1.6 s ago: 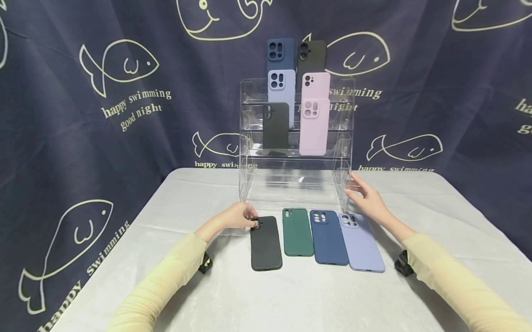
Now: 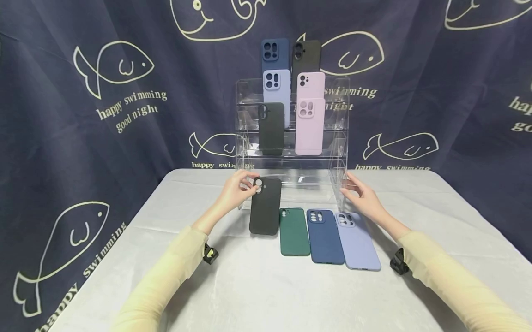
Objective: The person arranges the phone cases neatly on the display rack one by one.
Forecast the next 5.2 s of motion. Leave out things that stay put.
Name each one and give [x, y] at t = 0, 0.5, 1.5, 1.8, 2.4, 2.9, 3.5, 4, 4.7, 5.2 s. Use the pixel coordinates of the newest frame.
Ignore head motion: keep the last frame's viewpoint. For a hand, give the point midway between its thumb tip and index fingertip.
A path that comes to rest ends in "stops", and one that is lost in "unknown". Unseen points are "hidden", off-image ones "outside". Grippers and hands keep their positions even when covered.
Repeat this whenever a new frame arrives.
black phone case: [265, 206] [274, 187] [294, 147] [298, 147] [306, 155] stops
left hand: [263, 182] [269, 163] [289, 125] [293, 127] [301, 135] [294, 143] [277, 156] [278, 182] [289, 212] [286, 223]

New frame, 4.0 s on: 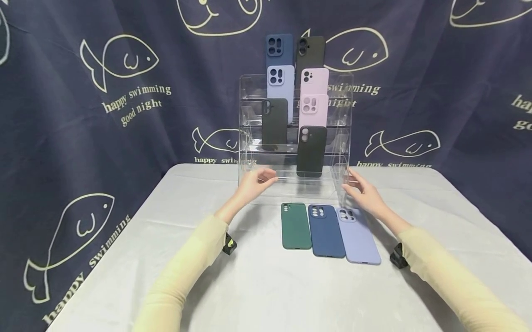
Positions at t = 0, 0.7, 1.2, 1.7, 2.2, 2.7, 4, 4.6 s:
green phone case: [296, 226] [296, 226] [295, 233] [293, 238] [295, 245] [291, 245] [264, 202] [266, 165]
left hand: [281, 176] [291, 207] [288, 217] [289, 216] [285, 226] [282, 225] [262, 177] [257, 143]

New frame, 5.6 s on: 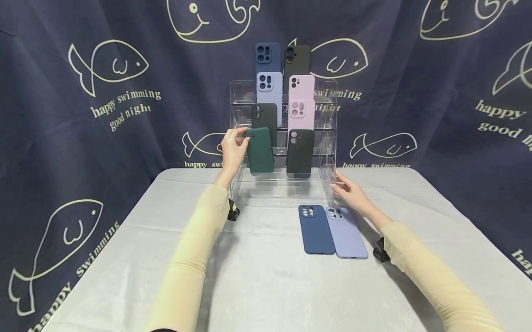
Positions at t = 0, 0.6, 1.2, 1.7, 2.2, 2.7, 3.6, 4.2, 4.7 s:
dark blue phone case: [316, 229] [316, 229] [316, 229] [316, 229] [316, 229] [316, 229] [300, 239] [299, 243] [300, 246]
left hand: [252, 132] [255, 138] [272, 160] [299, 190] [312, 207] [310, 218] [299, 220] [295, 218] [294, 225]

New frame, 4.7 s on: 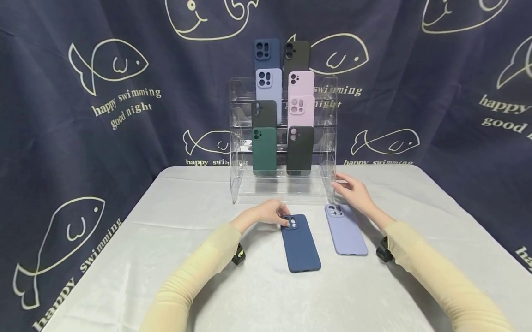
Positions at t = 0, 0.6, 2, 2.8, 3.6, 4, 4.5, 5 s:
dark blue phone case: [300, 243] [289, 224] [262, 169] [261, 175] stops
lavender phone case: [346, 230] [346, 230] [346, 230] [346, 230] [346, 230] [346, 230] [346, 231] [327, 238]
left hand: [294, 222] [286, 200] [256, 153] [270, 162] [323, 197] [334, 205] [337, 211] [320, 219]

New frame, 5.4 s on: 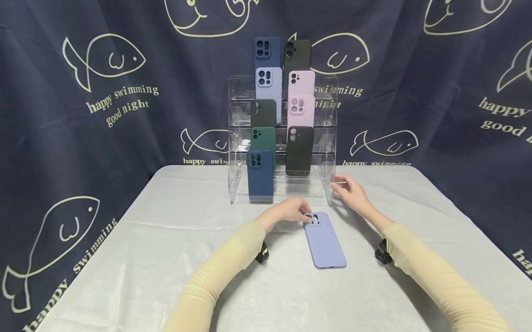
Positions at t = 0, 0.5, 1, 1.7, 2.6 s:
lavender phone case: [324, 240] [319, 243] [307, 225] [299, 188] [299, 175]
left hand: [316, 218] [310, 220] [303, 200] [295, 165] [297, 154]

